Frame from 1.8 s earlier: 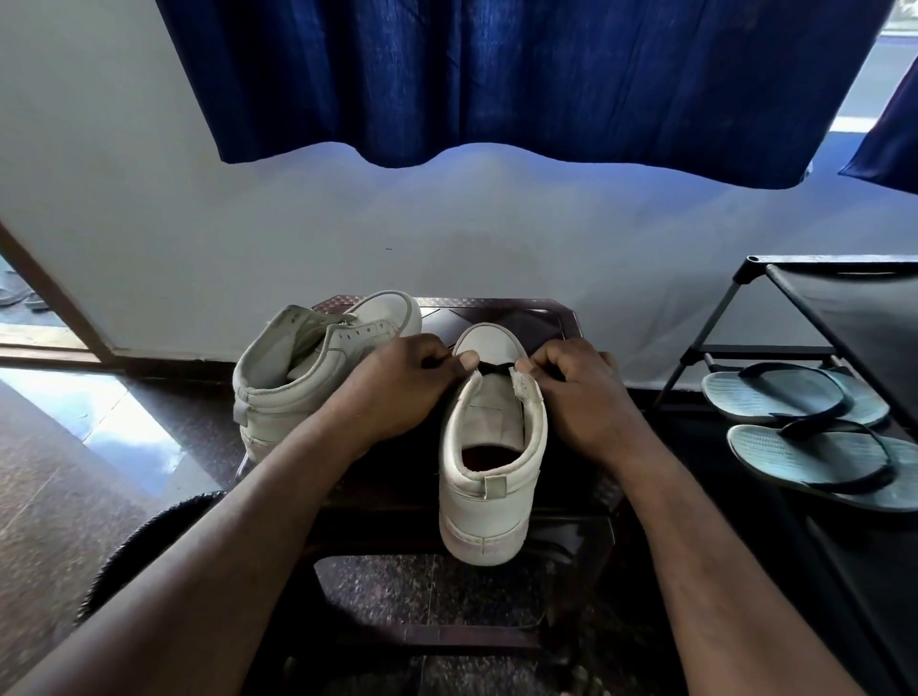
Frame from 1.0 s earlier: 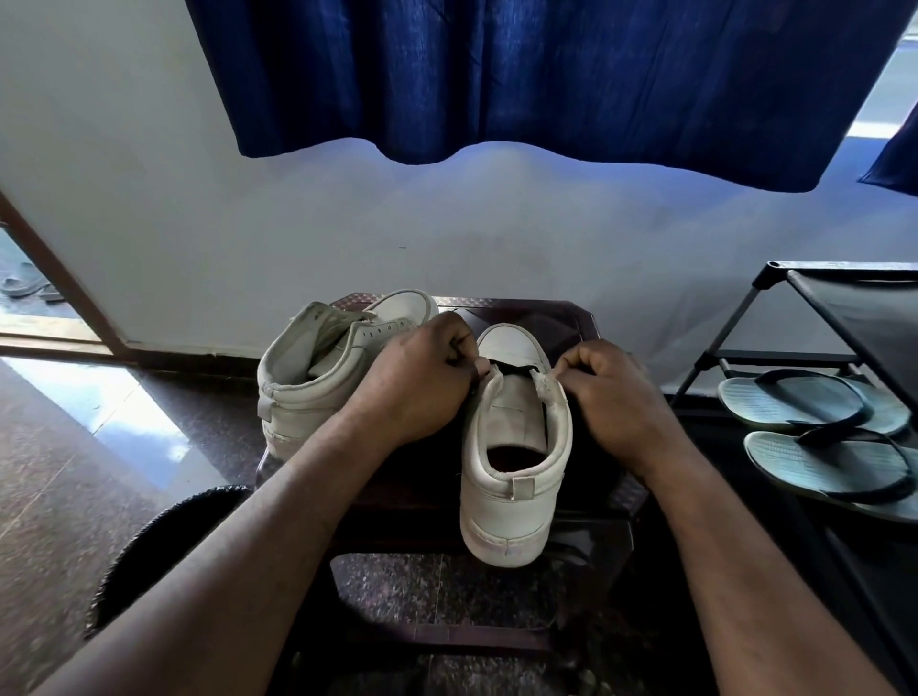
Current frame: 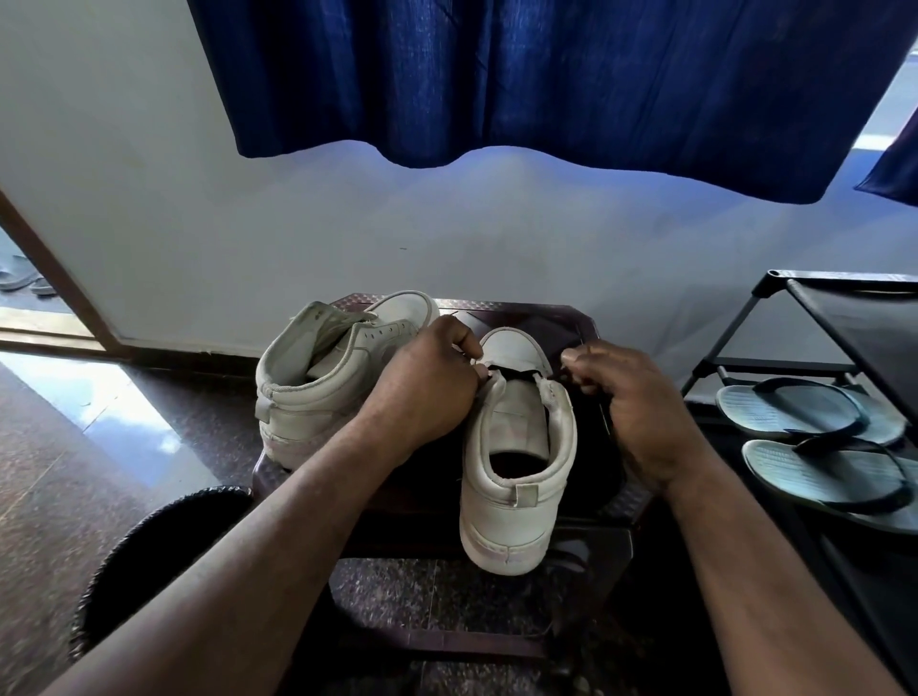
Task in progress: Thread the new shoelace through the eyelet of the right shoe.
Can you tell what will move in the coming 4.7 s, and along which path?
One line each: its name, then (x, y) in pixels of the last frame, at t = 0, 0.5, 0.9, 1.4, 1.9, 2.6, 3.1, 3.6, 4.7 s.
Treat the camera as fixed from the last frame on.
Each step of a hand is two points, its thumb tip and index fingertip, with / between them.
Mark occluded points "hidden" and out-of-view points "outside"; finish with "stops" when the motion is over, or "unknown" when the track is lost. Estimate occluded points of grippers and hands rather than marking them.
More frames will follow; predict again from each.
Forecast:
black shoelace: (519, 375) (546, 359) (547, 358) (541, 362) (544, 359) (531, 335) (535, 334) (542, 337) (489, 355)
left hand: (481, 364)/(478, 355) (542, 310)/(562, 310) (537, 327)/(545, 346) (534, 320)/(537, 332) (540, 328)/(544, 337) (492, 328)/(502, 339) (503, 333)/(496, 345) (495, 349)/(490, 365) (455, 364)/(426, 399)
right hand: (561, 352)/(566, 384) (566, 325)/(552, 345) (582, 316)/(565, 338) (595, 311)/(573, 337) (585, 316)/(569, 343) (593, 315)/(576, 335) (598, 310)/(590, 337) (640, 294)/(650, 328) (507, 372)/(504, 373)

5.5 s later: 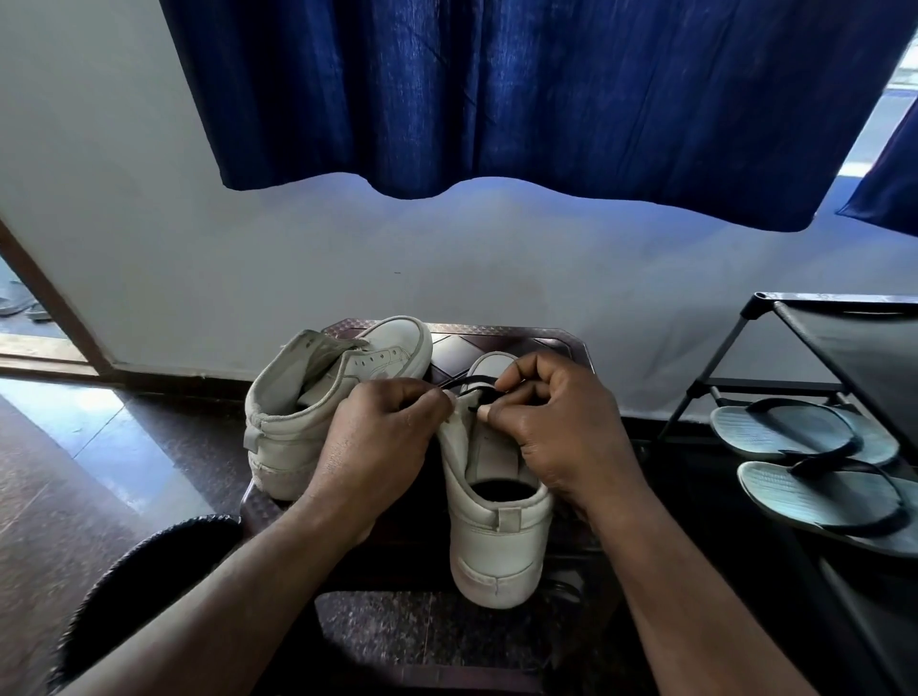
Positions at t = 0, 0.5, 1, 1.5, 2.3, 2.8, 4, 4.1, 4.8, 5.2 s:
white high-top sneaker: (499, 482) (501, 483) (501, 485) (529, 483) (528, 483) (526, 481) (513, 475) (513, 475) (522, 482) (525, 482)
black shoelace: (473, 382) (475, 381) (467, 384) (509, 391) (514, 390) (508, 392) (505, 386) (495, 390) (497, 398) (497, 398)
left hand: (447, 387)/(440, 423) (467, 386)/(469, 410) (430, 399)/(442, 396) (476, 412)/(484, 419) (481, 407)/(480, 418) (487, 413)/(475, 424) (426, 439)/(444, 437) (420, 441)/(448, 437) (461, 427)/(459, 421) (465, 421)/(470, 433)
right hand: (482, 412)/(501, 397) (481, 404)/(495, 399) (487, 398)/(497, 391) (554, 406)/(541, 387) (557, 411)/(548, 385) (555, 412)/(534, 386) (599, 315)/(574, 344) (526, 344)/(525, 369) (522, 400)/(537, 371) (521, 398)/(537, 375)

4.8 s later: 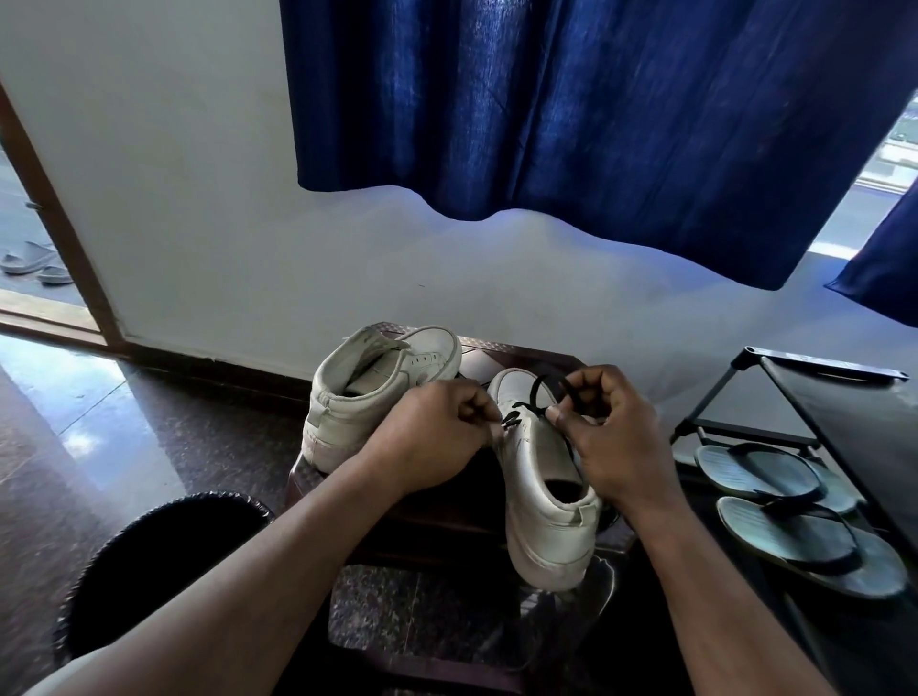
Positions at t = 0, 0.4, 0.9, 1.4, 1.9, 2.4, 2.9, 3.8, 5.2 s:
left hand: (495, 428)/(493, 423) (497, 424)/(502, 435) (505, 409)/(499, 420) (469, 444)/(470, 442) (513, 412)/(509, 425) (479, 424)/(482, 426) (495, 423)/(498, 430) (483, 432)/(481, 436) (513, 413)/(501, 408)
right hand: (548, 412)/(566, 389) (548, 410)/(567, 391) (554, 415)/(561, 391) (574, 399)/(574, 384) (568, 372)/(574, 367) (576, 381)/(577, 374) (586, 357)/(592, 371) (609, 383)/(612, 368) (541, 396)/(543, 389)

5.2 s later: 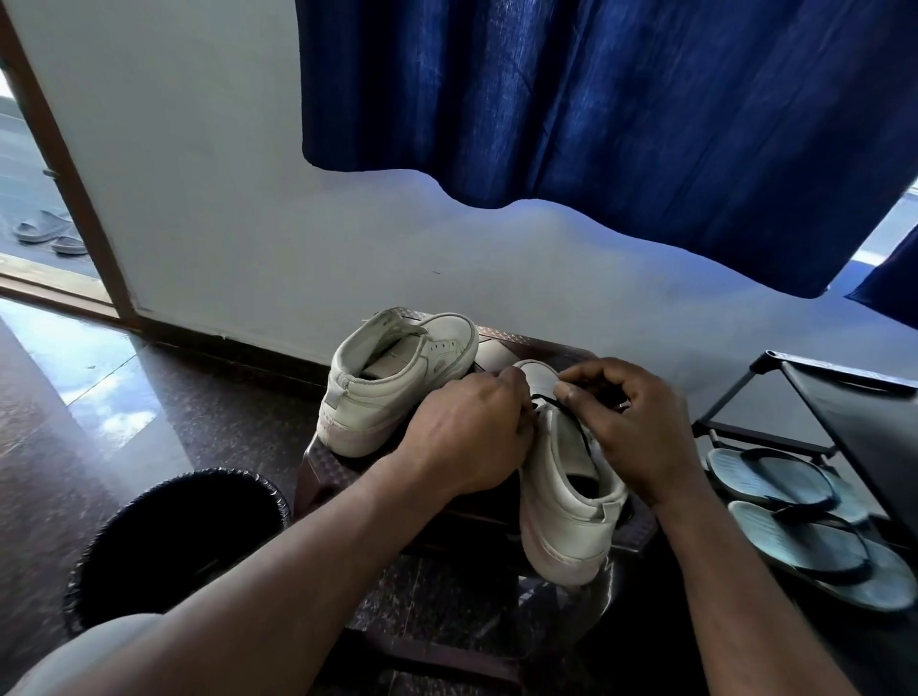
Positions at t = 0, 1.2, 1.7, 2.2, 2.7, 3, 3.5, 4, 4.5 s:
left hand: (533, 405)/(521, 399) (518, 414)/(505, 422) (532, 398)/(515, 418) (528, 412)/(512, 428) (527, 423)/(512, 426) (540, 412)/(529, 421) (515, 429)/(503, 422) (509, 431)/(495, 432) (534, 413)/(518, 429)
right hand: (562, 389)/(565, 382) (554, 399)/(566, 398) (565, 392)/(571, 382) (571, 386)/(580, 382) (600, 380)/(601, 376) (570, 407)/(577, 401) (585, 406)/(571, 397) (587, 402)/(576, 402) (592, 400)/(576, 401)

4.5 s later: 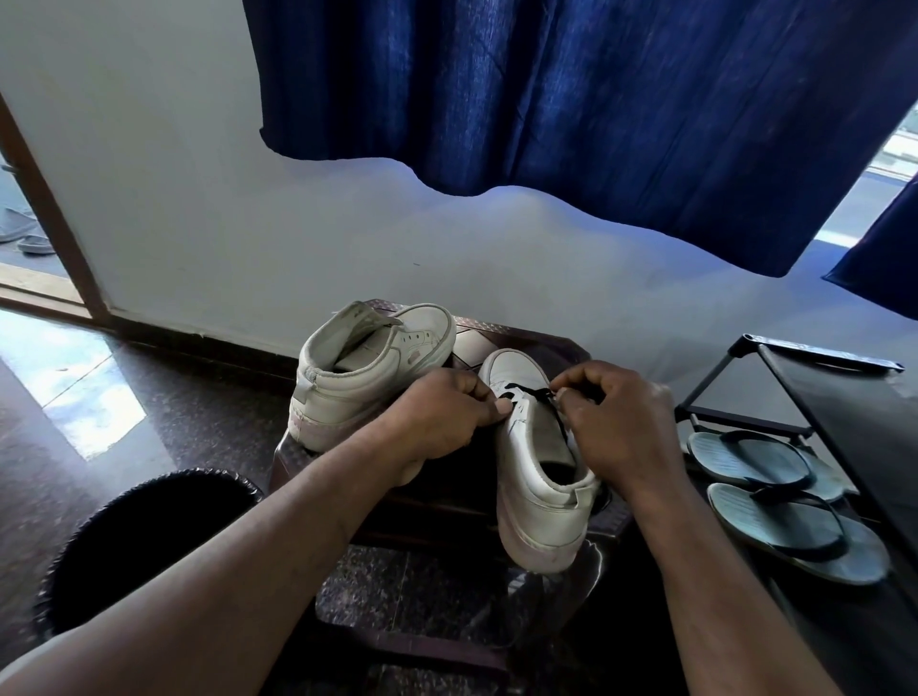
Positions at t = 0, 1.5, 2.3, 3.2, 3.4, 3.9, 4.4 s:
black shoelace: (528, 392) (522, 392) (521, 385) (561, 382) (537, 391) (606, 357) (541, 385)
left hand: (510, 401)/(494, 418) (475, 394)/(491, 396) (502, 349)/(526, 344) (529, 368)/(534, 393) (533, 372)/(528, 397) (501, 368)/(503, 385) (519, 351)/(546, 334)
right hand: (567, 387)/(551, 389) (556, 388)/(543, 377) (532, 351)/(527, 359) (617, 361)/(670, 343) (543, 368)/(545, 383) (795, 314)/(785, 332) (585, 350)/(569, 364)

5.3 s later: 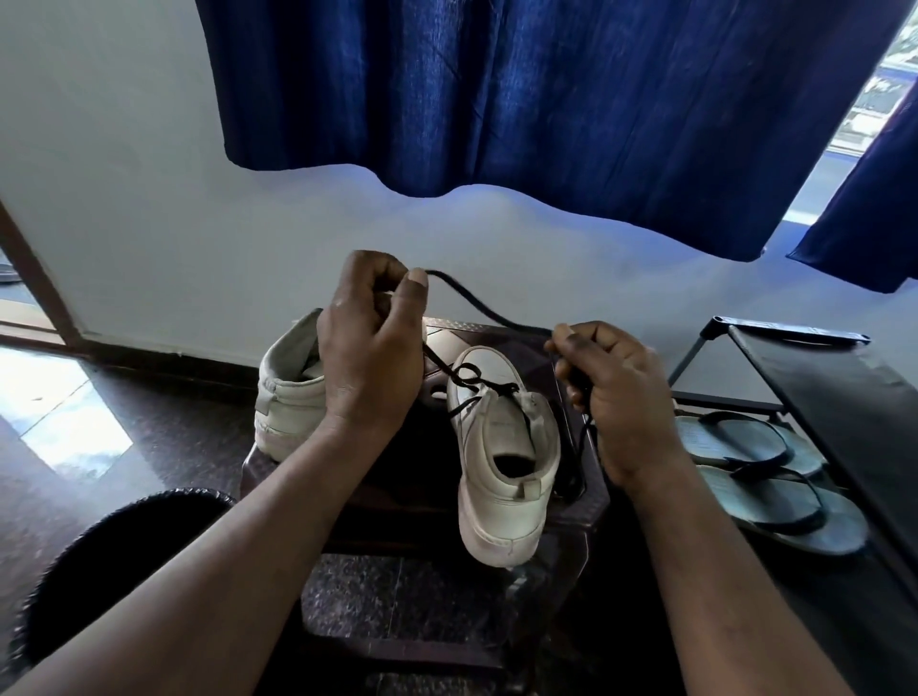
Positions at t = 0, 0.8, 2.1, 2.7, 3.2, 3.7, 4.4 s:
black shoelace: (466, 359) (508, 357) (486, 385) (513, 394) (518, 394) (519, 393) hidden
left hand: (414, 272)/(411, 284) (479, 365)/(487, 349) (453, 351)/(480, 349) (517, 378)/(514, 375) (511, 384)/(502, 375) (505, 387)/(499, 379) (498, 387)/(497, 383)
right hand: (561, 331)/(552, 352) (557, 325)/(551, 355) (508, 385)/(522, 389) (539, 377)/(553, 418) (540, 379)/(544, 410) (538, 374)/(541, 414) (526, 391)/(520, 399)

